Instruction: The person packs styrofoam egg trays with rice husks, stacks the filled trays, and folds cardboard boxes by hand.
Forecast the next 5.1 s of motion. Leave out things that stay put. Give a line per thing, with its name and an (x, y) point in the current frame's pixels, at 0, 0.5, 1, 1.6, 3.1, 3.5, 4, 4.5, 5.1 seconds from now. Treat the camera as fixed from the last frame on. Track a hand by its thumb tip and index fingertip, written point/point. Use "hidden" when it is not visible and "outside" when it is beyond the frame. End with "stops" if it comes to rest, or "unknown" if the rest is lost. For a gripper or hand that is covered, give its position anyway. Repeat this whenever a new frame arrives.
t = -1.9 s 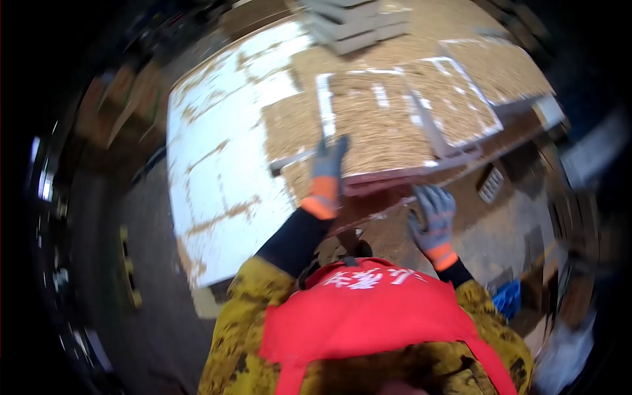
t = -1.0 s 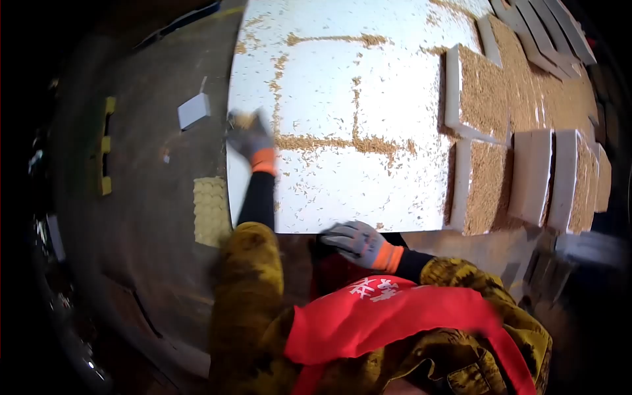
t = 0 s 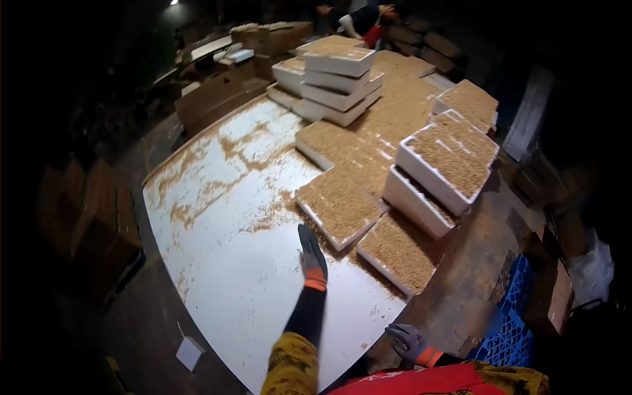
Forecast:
red plastic strap: hidden hidden hidden hidden (493, 158) hidden hidden hidden (472, 141)
left hand: (298, 241)/(297, 232) (382, 299)/(379, 284) unknown
right hand: (396, 343)/(391, 329) (519, 324)/(528, 305) unknown

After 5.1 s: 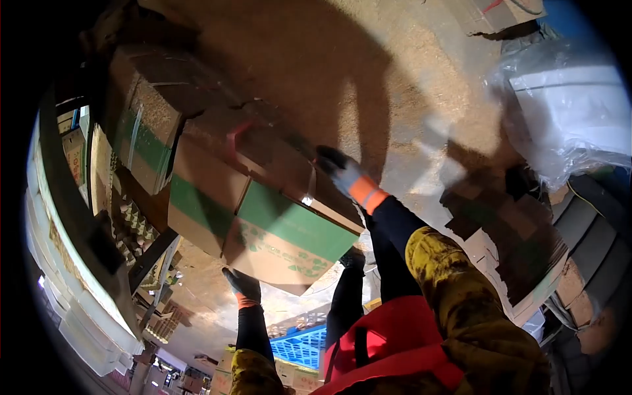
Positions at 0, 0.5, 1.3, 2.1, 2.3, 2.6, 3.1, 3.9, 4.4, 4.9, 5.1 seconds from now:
bundle of flattened green-striped cartons: (262, 202) (259, 204) (289, 248) (239, 391) outside (207, 391) (154, 379) (133, 357) stops
red plastic strap: (235, 140) (232, 154) (283, 197) (204, 387) (197, 394) (185, 391) (138, 383) (121, 348) (117, 346) (112, 344) (85, 343)
left hand: (224, 268)/(237, 253) (231, 245)/(246, 233) (248, 293)/(254, 276) unknown
right hand: (324, 164)/(322, 152) (308, 187)/(308, 175) (347, 253)/(343, 245) (218, 394)/(222, 392) outside/(209, 394) (190, 391)/(191, 389) (139, 376)/(141, 375) (120, 348)/(119, 346) (115, 345)/(116, 345) (106, 344)/(106, 342) (88, 347)/(86, 345)

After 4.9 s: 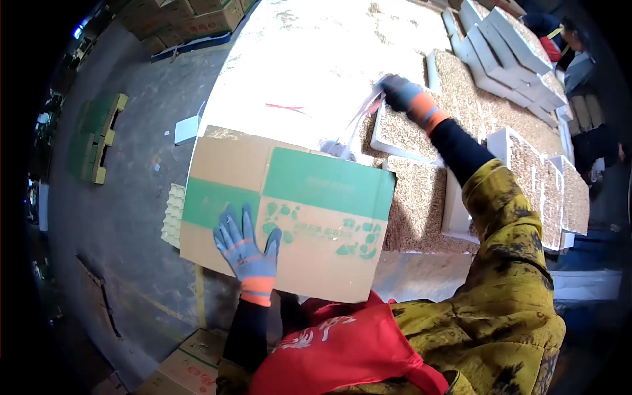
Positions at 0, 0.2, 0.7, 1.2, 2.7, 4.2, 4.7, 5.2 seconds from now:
bundle of flattened green-striped cartons: (288, 215) (283, 206) (297, 185) stops
red plastic strap: (363, 114) (460, 0) (103, 316) (135, 329) stops
small cardboard box of colorful leaflets: (321, 363) (321, 363) (321, 363) (321, 363) (321, 363) (177, 247) (172, 212) (149, 206)
left hand: (277, 233)/(243, 207) (266, 242)/(236, 218) (197, 325)/(183, 313) (195, 285)/(179, 265) (347, 377)/(345, 379) (156, 277)/(154, 268) (150, 254)/(147, 242) (145, 247)/(136, 231)
right hand: (387, 87)/(385, 88) (484, 22)/(483, 19) (131, 345)/(127, 340) (230, 283)/(213, 252) (309, 362)/(301, 355) (235, 267)/(241, 250) (361, 272)/(358, 262) (401, 235)/(405, 237)

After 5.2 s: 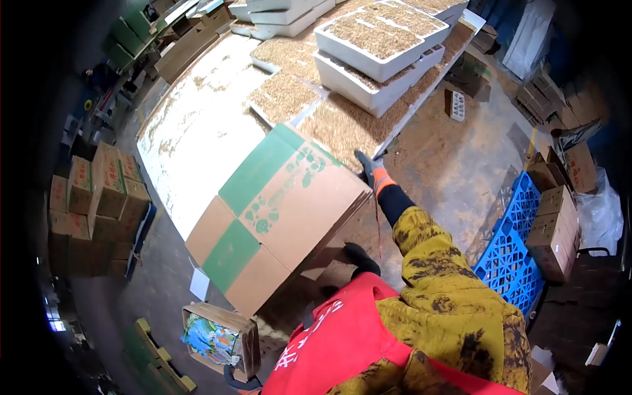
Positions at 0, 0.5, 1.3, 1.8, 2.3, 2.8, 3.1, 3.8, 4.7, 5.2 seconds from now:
bundle of flattened green-striped cartons: (275, 217) (275, 217) (275, 217) (275, 217) (263, 203) (320, 183) stops
small cardboard box of colorful leaflets: (219, 341) (210, 328) (226, 334) (229, 332) (233, 330) (239, 317) (243, 313) (242, 277) stops
styrofoam tray filled with rice husks: (343, 130) (402, 174) (399, 8) (394, 22) stops
fanned stack of brown cardboard sheets: hidden hidden hidden hidden hidden hidden hidden (292, 282) (288, 275) (318, 276)
left hand: (238, 362)/(222, 358) (235, 331)/(220, 326) (246, 359)/(236, 356) (240, 358)/(238, 353) (234, 360)/(233, 353) (236, 348)/(229, 341) (236, 340)/(233, 335) (325, 328)/(325, 325) (301, 285)/(297, 288) (312, 295)/(311, 290)
right hand: (357, 152)/(367, 152) (423, 199)/(428, 189) (429, 22)/(425, 29) (199, 285)/(190, 281) (238, 272)/(238, 262) (252, 343)/(241, 343) (295, 371)/(290, 368) (314, 279)/(310, 261) (291, 262)/(290, 255) (328, 258)/(328, 254)

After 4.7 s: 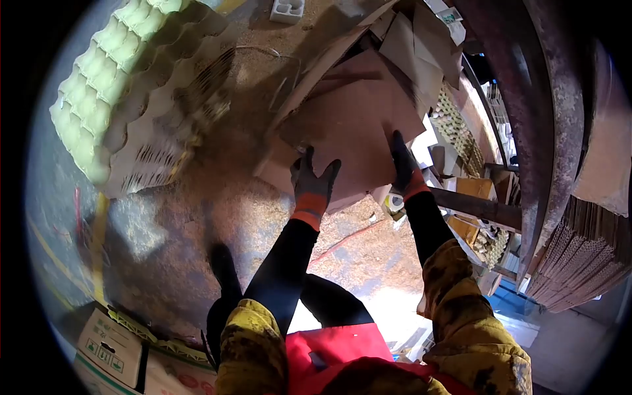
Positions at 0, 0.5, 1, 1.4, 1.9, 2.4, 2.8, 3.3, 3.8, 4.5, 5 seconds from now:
fanned stack of brown cardboard sheets: (351, 128) (350, 193) (312, 219) (317, 210) (319, 209) (318, 225) (241, 280) hidden hidden (571, 139) (570, 131)
stack of pale cardboard sheets: (410, 59) (410, 59) (410, 59) (410, 59) (404, 56) (393, 117) (371, 210) hidden hidden (601, 168) (579, 169)
left hand: (337, 162)/(309, 147) (323, 196)/(315, 184) (288, 211)/(292, 201) (292, 204)/(291, 192) (300, 205)/(296, 192) (297, 283)/(301, 265) (202, 367)/(217, 326) unknown
right hand: (396, 140)/(390, 132) (384, 207)/(379, 201) (429, 145)/(424, 135) (426, 88)/(432, 82) (430, 76)/(423, 72) (416, 158)/(412, 153) (407, 246)/(401, 234) unknown

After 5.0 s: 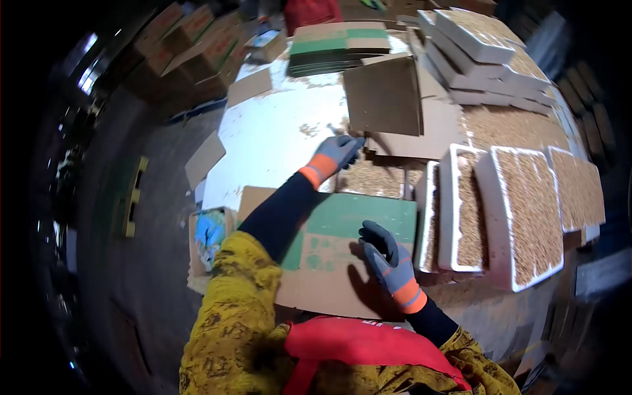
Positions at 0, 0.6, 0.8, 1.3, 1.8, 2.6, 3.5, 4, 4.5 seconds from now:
fanned stack of brown cardboard sheets: (385, 96) (301, 130) stops
single green-striped cardboard carton: (331, 252) (331, 252) (331, 252) (327, 241) (316, 251) (273, 246) (294, 269) (286, 260) (294, 265)
left hand: (360, 139)/(358, 152) (225, 220)/(219, 204) (238, 234)/(226, 212) (246, 240)/(225, 220) (217, 240)/(211, 222) (170, 270)/(192, 248) (166, 328)/(157, 287) (297, 313)/(327, 306) (222, 249)/(217, 209)
right hand: (367, 249)/(369, 225) (331, 226)/(331, 205) (363, 251)/(374, 230) (393, 273)/(414, 258) (396, 283)/(411, 266) (388, 295)/(377, 276) (380, 276)/(486, 168) (265, 375)/(265, 350) (322, 299)/(331, 267)

